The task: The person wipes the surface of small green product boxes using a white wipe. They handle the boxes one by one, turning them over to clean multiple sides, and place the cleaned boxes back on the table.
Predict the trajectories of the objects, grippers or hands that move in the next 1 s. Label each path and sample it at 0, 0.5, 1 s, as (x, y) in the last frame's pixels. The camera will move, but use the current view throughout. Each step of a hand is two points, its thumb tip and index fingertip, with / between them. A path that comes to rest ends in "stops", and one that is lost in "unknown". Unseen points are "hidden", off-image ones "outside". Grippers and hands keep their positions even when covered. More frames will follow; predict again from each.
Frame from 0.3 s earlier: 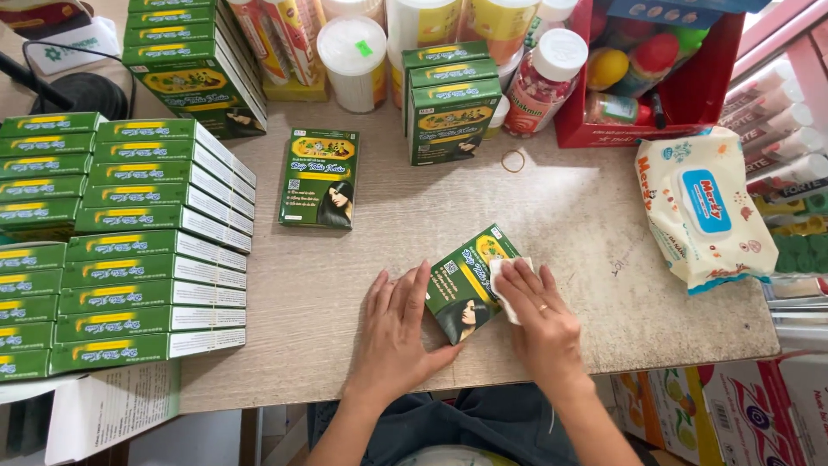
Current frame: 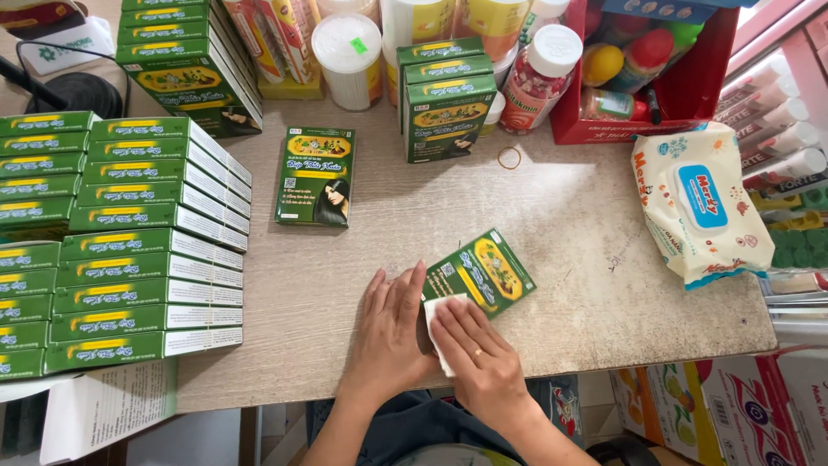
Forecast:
white wipe: (445, 329) (518, 295) (454, 338)
left hand: (452, 349)/(417, 261) (457, 360)/(433, 268) (460, 365)/(428, 267)
right hand: (462, 340)/(442, 314) (515, 315)/(502, 284) (473, 356)/(450, 325)

